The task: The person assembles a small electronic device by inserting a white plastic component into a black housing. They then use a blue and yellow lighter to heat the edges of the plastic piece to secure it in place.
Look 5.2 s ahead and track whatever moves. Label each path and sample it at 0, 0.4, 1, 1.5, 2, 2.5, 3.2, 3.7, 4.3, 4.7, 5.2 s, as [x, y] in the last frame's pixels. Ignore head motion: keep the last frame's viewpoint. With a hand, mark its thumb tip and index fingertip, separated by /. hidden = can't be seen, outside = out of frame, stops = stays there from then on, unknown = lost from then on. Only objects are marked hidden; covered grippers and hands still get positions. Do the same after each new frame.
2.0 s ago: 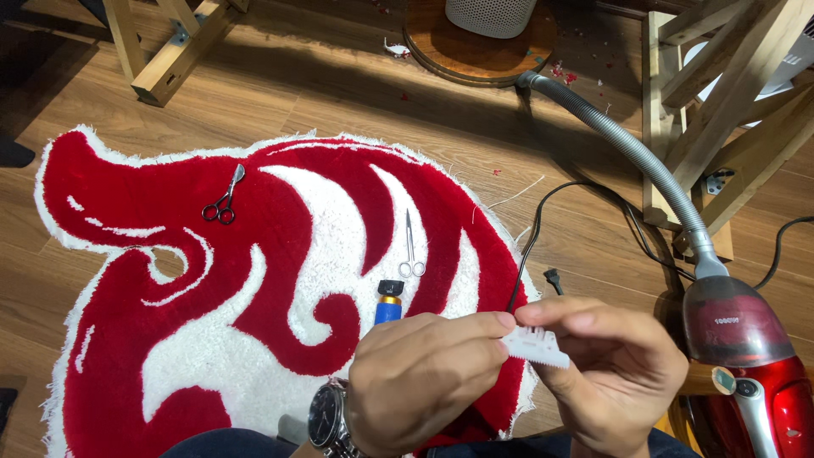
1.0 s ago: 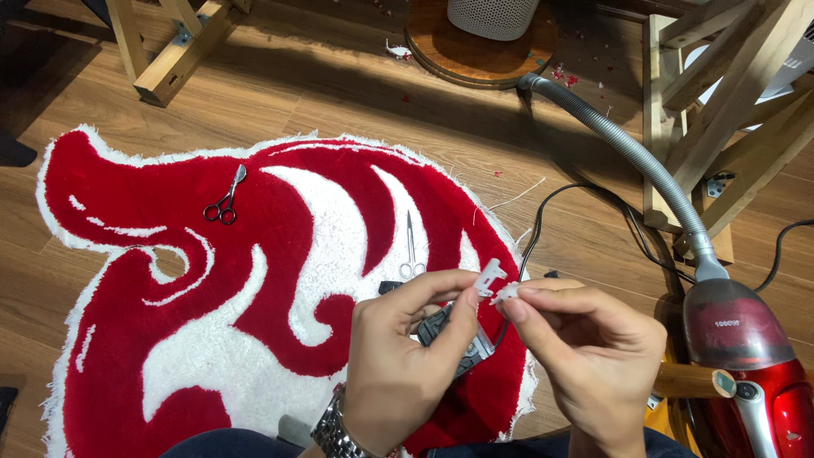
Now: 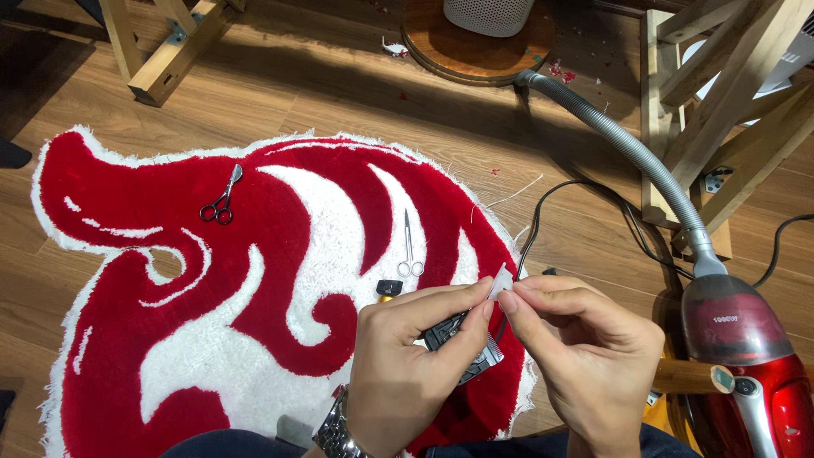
white plastic clipper blade piece: [501, 282] [501, 284] [495, 281] [492, 282] [494, 281] [497, 289] [503, 315] [500, 307] [508, 317] [507, 320] [507, 313]
left hand: [490, 308]/[496, 282] [489, 307]/[497, 284] [482, 302]/[491, 283] [485, 307]/[489, 285] [489, 311]/[492, 288] [492, 313]/[495, 289] [489, 325]/[498, 309] [483, 316]/[497, 303] [484, 326]/[491, 315] [485, 330]/[493, 318] [481, 323]/[484, 310]
right hand: [502, 306]/[517, 293] [505, 308]/[517, 304] [501, 307]/[514, 300] [503, 306]/[514, 293] [506, 300]/[515, 289] [505, 307]/[519, 303] [512, 312]/[509, 304] [510, 313]/[507, 287] [523, 320]/[529, 301] [525, 324]/[534, 310] [525, 321]/[537, 307]

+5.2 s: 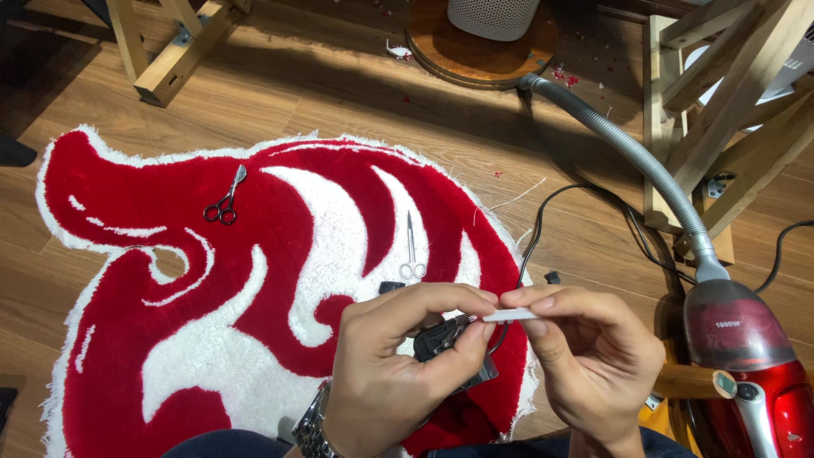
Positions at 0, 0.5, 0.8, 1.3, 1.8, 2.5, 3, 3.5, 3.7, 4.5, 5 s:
white plastic clipper blade piece: [510, 314] [530, 317] [529, 318] [505, 289] [498, 290] [471, 292] [474, 295] [477, 296] [477, 297] [497, 297] [508, 280]
black clipper blade housing: [453, 347] [449, 352] [446, 355] [447, 340] [449, 350] [438, 340] [448, 344] [452, 347] [452, 347] [460, 356] [455, 321]
left hand: [485, 324]/[488, 311] [502, 331]/[503, 323] [496, 325]/[499, 316] [468, 304]/[470, 297] [469, 300]/[478, 294] [466, 295]/[469, 269] [468, 293]/[471, 280] [473, 299]/[477, 285] [472, 297]/[477, 283] [496, 321]/[501, 292] [478, 296]/[468, 282]
right hand: [528, 323]/[540, 309] [525, 331]/[554, 292] [517, 333]/[553, 287] [520, 316]/[542, 297] [543, 293]/[529, 280] [496, 324]/[494, 301] [489, 313]/[491, 293] [489, 314]/[489, 300] [490, 317]/[493, 296] [500, 306]/[503, 282] [515, 285]/[512, 276]

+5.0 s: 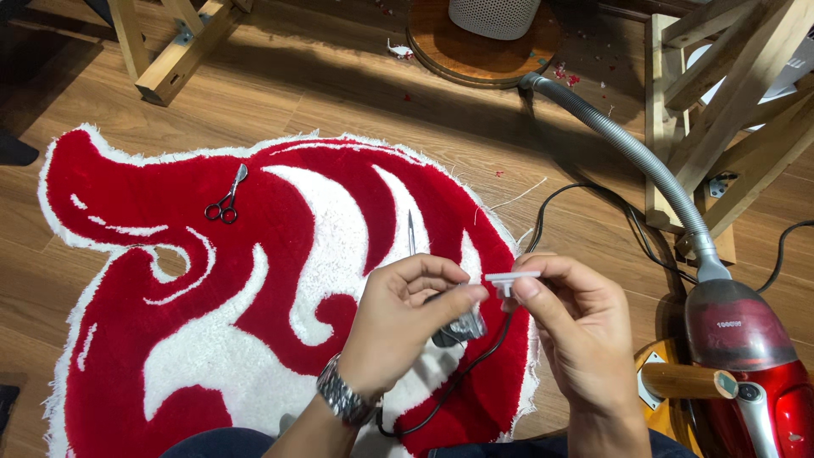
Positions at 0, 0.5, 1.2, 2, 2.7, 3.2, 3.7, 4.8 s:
white plastic clipper blade piece: [510, 280] [491, 264] [474, 261] [473, 253] [477, 252] [469, 259] [463, 266] [459, 280]
black clipper blade housing: [457, 321] [452, 294] [447, 263] [456, 259] [459, 263] [455, 268] [446, 272] [460, 295]
left hand: [480, 296]/[470, 282] [459, 298]/[454, 247] [454, 272]/[444, 232] [450, 270]/[449, 239] [456, 275]/[457, 244] [468, 284]/[456, 250] [461, 281]/[446, 256] [460, 279]/[470, 277]
right hand: [517, 284]/[514, 275] [503, 269]/[497, 262] [486, 276]/[487, 268] [482, 269]/[486, 255] [481, 277]/[486, 249] [479, 285]/[475, 259] [470, 293]/[479, 263] [475, 283]/[466, 263]

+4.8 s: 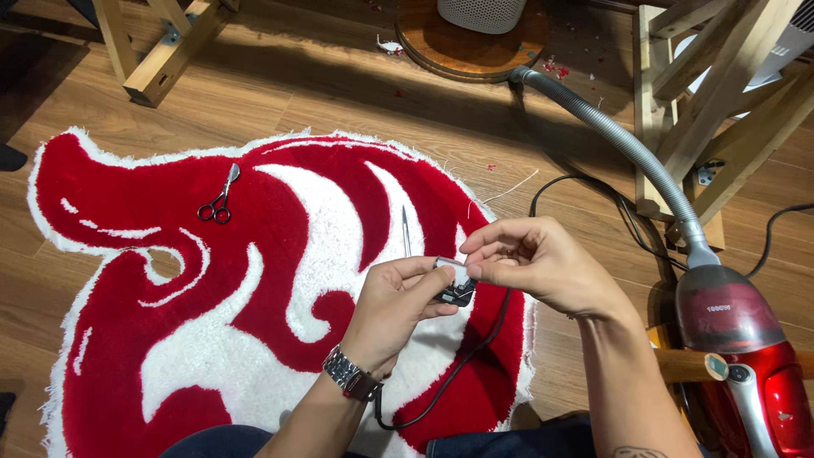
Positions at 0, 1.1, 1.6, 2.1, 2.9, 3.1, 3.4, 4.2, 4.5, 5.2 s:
white plastic clipper blade piece: [454, 271] [472, 278] [473, 280] [474, 284] [475, 287] [476, 287] [477, 287] [480, 294] [480, 294] [466, 275]
black clipper blade housing: [455, 285] [471, 290] [473, 294] [474, 300] [475, 305] [475, 304] [475, 303] [478, 309] [480, 311] [461, 281]
left hand: [454, 269]/[464, 267] [469, 274]/[478, 276] [467, 273]/[477, 279] [469, 278]/[481, 279] [474, 283]/[482, 285] [472, 283]/[481, 281] [472, 281]/[482, 276] [475, 287]/[487, 283] [475, 287]/[487, 285] [465, 284]/[463, 267]
right hand: [470, 273]/[460, 253] [494, 282]/[487, 267] [492, 283]/[487, 270] [493, 287]/[488, 274] [493, 290]/[488, 280] [494, 288]/[486, 276] [499, 285]/[488, 269] [499, 294]/[493, 277] [500, 295]/[493, 279] [477, 289]/[474, 283]

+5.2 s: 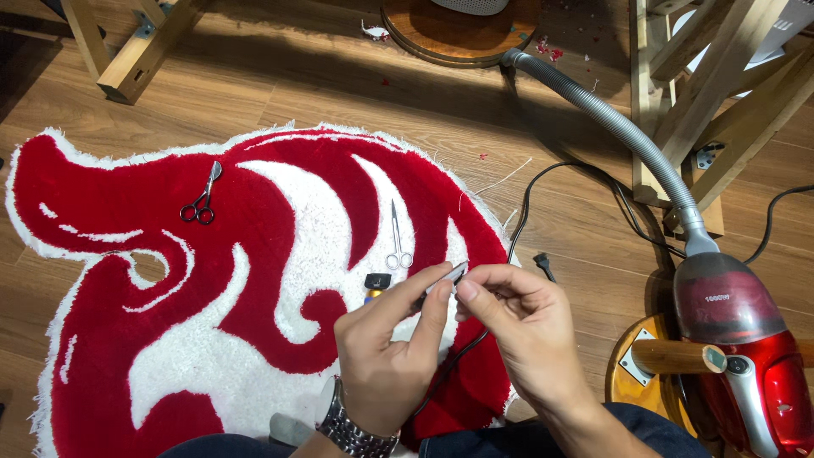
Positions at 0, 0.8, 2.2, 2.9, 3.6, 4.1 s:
white plastic clipper blade piece: [450, 276] [457, 272] [454, 271] [451, 270] [463, 277] [472, 275]
left hand: [446, 288]/[445, 269] [447, 289]/[447, 268] [445, 283]/[449, 264] [440, 276]/[447, 262] [472, 299]/[465, 264] [470, 296]/[474, 279]
right hand: [463, 289]/[461, 282] [462, 282]/[461, 278] [468, 279]/[465, 286] [465, 286]/[463, 285] [483, 280]/[484, 277] [481, 285]/[484, 281]

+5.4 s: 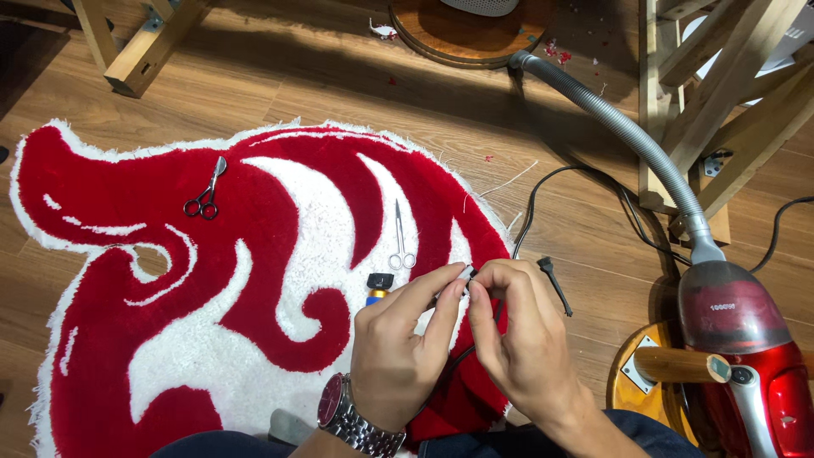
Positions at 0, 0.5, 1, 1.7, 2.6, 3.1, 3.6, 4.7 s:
white plastic clipper blade piece: [464, 276] [465, 276] [468, 276] [460, 273] [460, 275] [447, 276] [446, 255] [458, 258]
black clipper blade housing: [468, 277] [469, 278] [470, 281] [472, 284] [471, 283] [460, 279] [452, 257] [461, 259]
left hand: [455, 290]/[461, 266] [458, 291]/[461, 268] [463, 293]/[466, 270] [440, 276]/[461, 252] [447, 280]/[463, 253] [439, 274]/[448, 235] [443, 267]/[445, 232] [465, 286]/[457, 241]
right hand: [475, 288]/[481, 287] [476, 292]/[474, 287] [480, 292]/[478, 285] [461, 292]/[479, 265] [466, 296]/[472, 269] [467, 313]/[459, 293] [470, 286]/[456, 271] [478, 276]/[476, 274]

